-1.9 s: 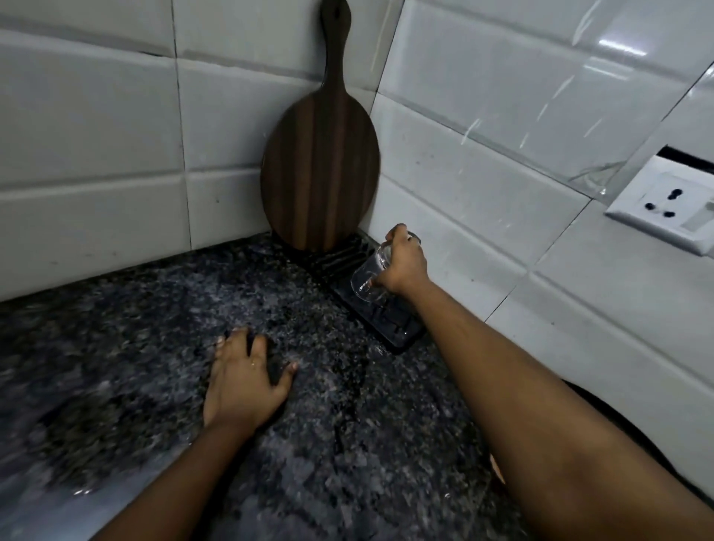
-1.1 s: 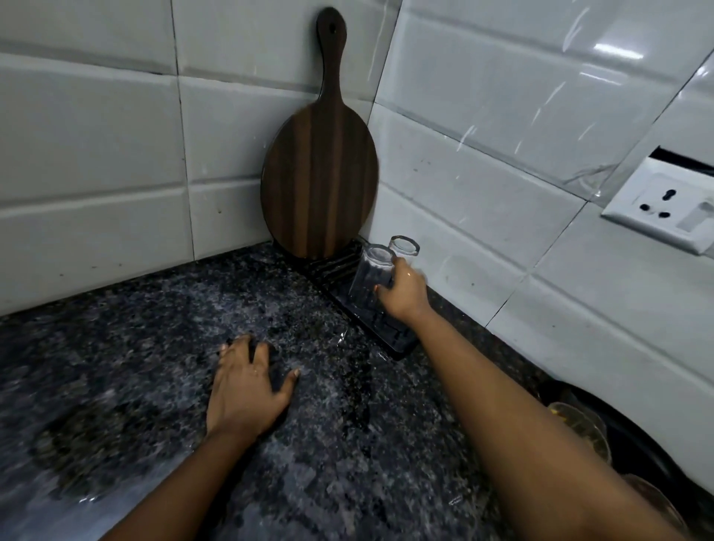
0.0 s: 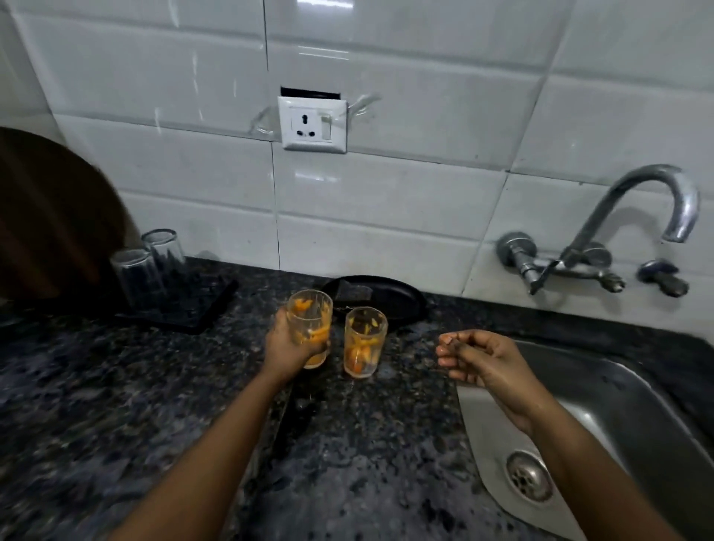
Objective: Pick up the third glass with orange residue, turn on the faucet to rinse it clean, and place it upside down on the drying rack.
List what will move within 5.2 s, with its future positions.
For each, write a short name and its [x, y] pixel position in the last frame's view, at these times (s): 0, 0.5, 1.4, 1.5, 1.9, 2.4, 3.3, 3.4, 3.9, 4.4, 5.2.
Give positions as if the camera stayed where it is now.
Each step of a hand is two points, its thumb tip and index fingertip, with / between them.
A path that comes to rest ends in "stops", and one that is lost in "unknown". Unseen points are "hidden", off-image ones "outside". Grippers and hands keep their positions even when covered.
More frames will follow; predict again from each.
clear ribbed drinking glass: [310, 327] [459, 388] [550, 384] [557, 388] [627, 410] [642, 399] [650, 357] [649, 353] [621, 334] [635, 332] [635, 350]
left hand: [328, 347]/[297, 312] [456, 398]/[415, 346] [549, 397]/[515, 347] [559, 399]/[522, 350] [635, 389]/[569, 366] [622, 347]/[620, 380] [635, 307]/[625, 330] [652, 314]/[634, 334] [586, 341]/[601, 332] [617, 288]/[625, 295] [619, 352]/[633, 342]
right hand: [448, 339]/[438, 342] [544, 347]/[534, 351] [548, 292]/[541, 253] [566, 307]/[554, 283] [612, 451]/[592, 391] [603, 429]/[628, 370] [606, 375]/[594, 362] [598, 371]/[596, 348] [597, 355]/[596, 310] [612, 369]/[621, 324] [619, 356]/[612, 326]

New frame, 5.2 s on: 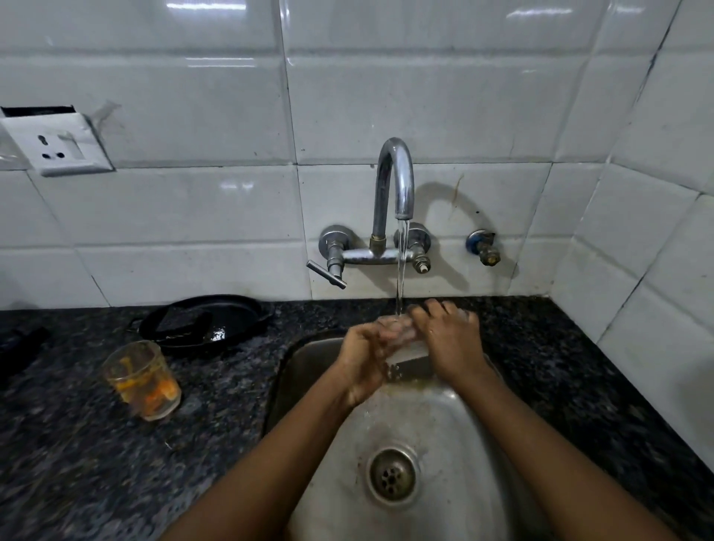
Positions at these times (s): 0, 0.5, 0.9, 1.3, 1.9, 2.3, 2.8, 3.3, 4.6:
clear ribbed drinking glass: [406, 337] [403, 317] [399, 321] [402, 320] [401, 339] [401, 343] [403, 342] [411, 332] [402, 309]
left hand: [396, 341]/[416, 326] [415, 364]/[426, 329] [424, 377]/[437, 338] [450, 315]/[444, 337] [398, 287]/[397, 311] [408, 289]/[407, 318] [401, 283]/[401, 314] [405, 281]/[409, 309] [372, 358]/[405, 328]
right hand: [420, 341]/[412, 310] [407, 329]/[406, 284] [404, 338]/[396, 289] [401, 344]/[396, 297] [389, 370]/[404, 296] [393, 378]/[409, 301] [402, 382]/[411, 305] [419, 359]/[430, 319] [404, 345]/[407, 295]

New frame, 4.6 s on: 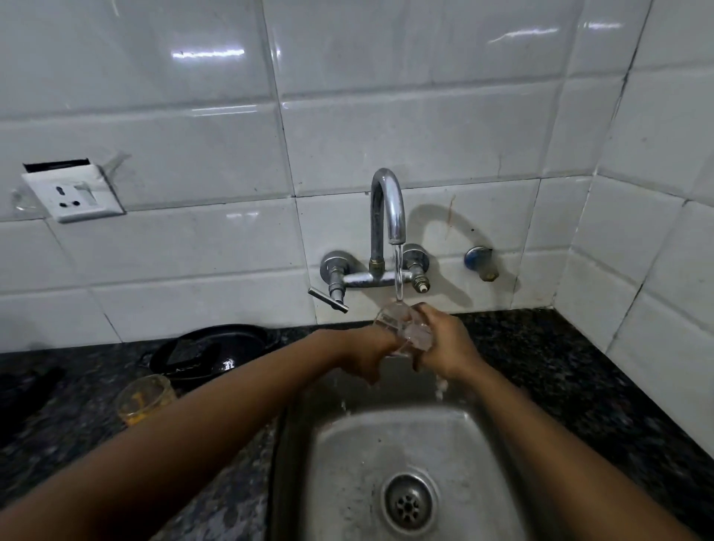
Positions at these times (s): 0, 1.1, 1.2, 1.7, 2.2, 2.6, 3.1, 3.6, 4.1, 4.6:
clear ribbed drinking glass: [404, 330] [407, 369] [405, 376] [417, 380] [413, 338] [402, 335] [400, 347] [401, 354] [395, 360] [412, 354]
left hand: [377, 381]/[408, 348] [378, 306]/[390, 312] [377, 315]/[387, 322] [384, 338]/[390, 350] [408, 303]/[416, 321] [400, 286]/[407, 320] [392, 291]/[401, 318] [329, 304]/[351, 318] [316, 298]/[331, 321] [341, 297]/[336, 290]
right hand: [408, 366]/[408, 316] [383, 376]/[408, 325] [382, 367]/[405, 327] [396, 359]/[390, 376] [399, 371]/[423, 336] [409, 362]/[420, 308] [395, 374]/[410, 325] [390, 354]/[390, 341] [372, 338]/[382, 358] [396, 375]/[418, 338]

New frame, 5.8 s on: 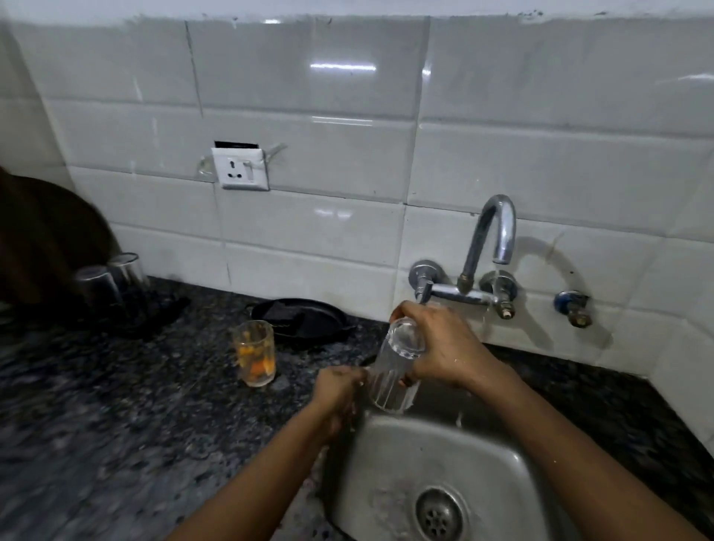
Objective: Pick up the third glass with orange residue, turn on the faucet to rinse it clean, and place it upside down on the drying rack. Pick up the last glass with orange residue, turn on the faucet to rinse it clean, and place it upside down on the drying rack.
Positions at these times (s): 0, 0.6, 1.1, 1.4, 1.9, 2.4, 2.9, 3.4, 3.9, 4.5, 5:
clear ribbed drinking glass: [396, 365] [156, 288] [155, 281] stops
clear drinking glass: [254, 354] [254, 354] [254, 354] [254, 354] [254, 354] [254, 354] [272, 355] [348, 377] [384, 397] [475, 403] [479, 385]
left hand: [369, 377]/[373, 383] [71, 337]/[92, 354] [87, 353]/[87, 362] [95, 364]/[89, 360] [92, 357]/[85, 352] [161, 352]/[163, 343] [283, 365]/[266, 347] [371, 392]/[348, 364] [411, 413]/[383, 383] [492, 402]/[476, 378] [489, 332]/[486, 360]
right hand: [393, 377]/[390, 320] [135, 301]/[148, 256] [146, 272]/[142, 247] [143, 282]/[143, 246] [140, 277]/[159, 249] [216, 313]/[225, 310] [382, 375]/[377, 373] [419, 315]/[436, 285] [453, 378]/[444, 347] [452, 428]/[474, 404] [466, 402]/[499, 368]

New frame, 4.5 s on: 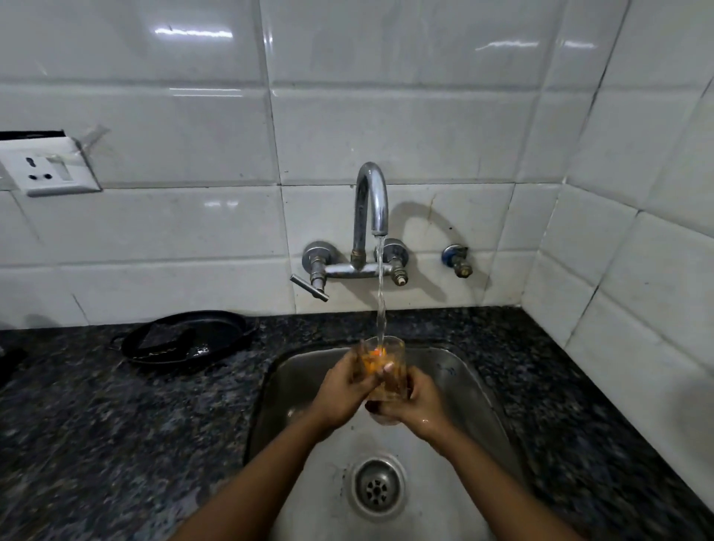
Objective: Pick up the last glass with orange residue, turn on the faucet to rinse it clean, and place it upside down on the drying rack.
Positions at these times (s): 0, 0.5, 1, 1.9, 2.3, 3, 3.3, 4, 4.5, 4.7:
clear drinking glass: [384, 377] [385, 357] [387, 310] [381, 332] [379, 342] [376, 318] [378, 323] [392, 322] [394, 344] [382, 334]
left hand: [396, 374]/[381, 352] [384, 304]/[386, 332] [400, 352]/[410, 329] [369, 279]/[373, 310] [389, 289]/[384, 321] [361, 352]/[384, 328] [364, 340]/[404, 326] [365, 326]/[384, 333] [369, 298]/[383, 318] [376, 296]/[385, 317]
right hand: [365, 410]/[383, 377] [375, 379]/[400, 336] [390, 326]/[392, 285] [369, 363]/[379, 294] [379, 372]/[388, 308] [369, 337]/[377, 305] [380, 339]/[372, 293] [412, 332]/[398, 304] [388, 353]/[376, 334] [375, 364]/[387, 321]

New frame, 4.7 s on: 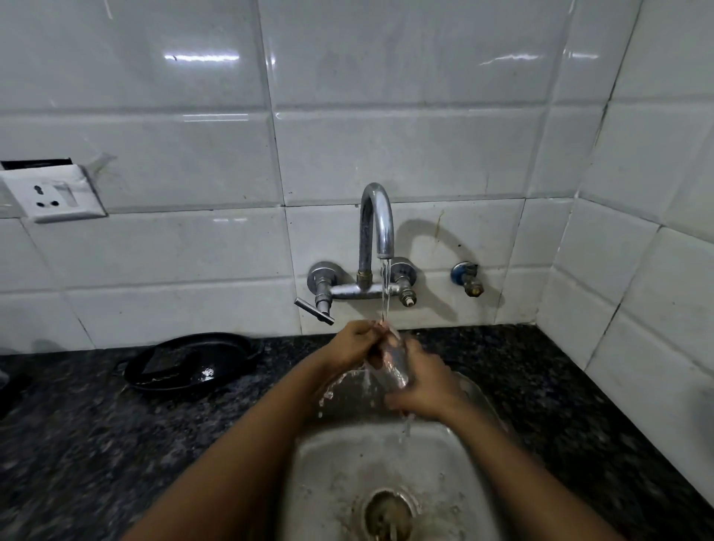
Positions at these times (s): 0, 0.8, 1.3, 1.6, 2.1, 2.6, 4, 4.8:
clear drinking glass: [390, 360] [389, 352] [389, 356] [387, 364] [398, 347] [387, 343] [367, 351] [385, 356]
left hand: [384, 320]/[393, 343] [389, 303]/[388, 335] [383, 310]/[381, 335] [398, 318]/[394, 341] [392, 294]/[396, 332] [370, 362]/[400, 348] [323, 318]/[322, 332] [317, 322]/[312, 321]
right hand: [383, 393]/[396, 346] [376, 388]/[390, 337] [368, 390]/[387, 341] [394, 391]/[406, 348] [384, 384]/[387, 354] [391, 364]/[386, 315] [354, 364]/[361, 316] [415, 332]/[397, 343]

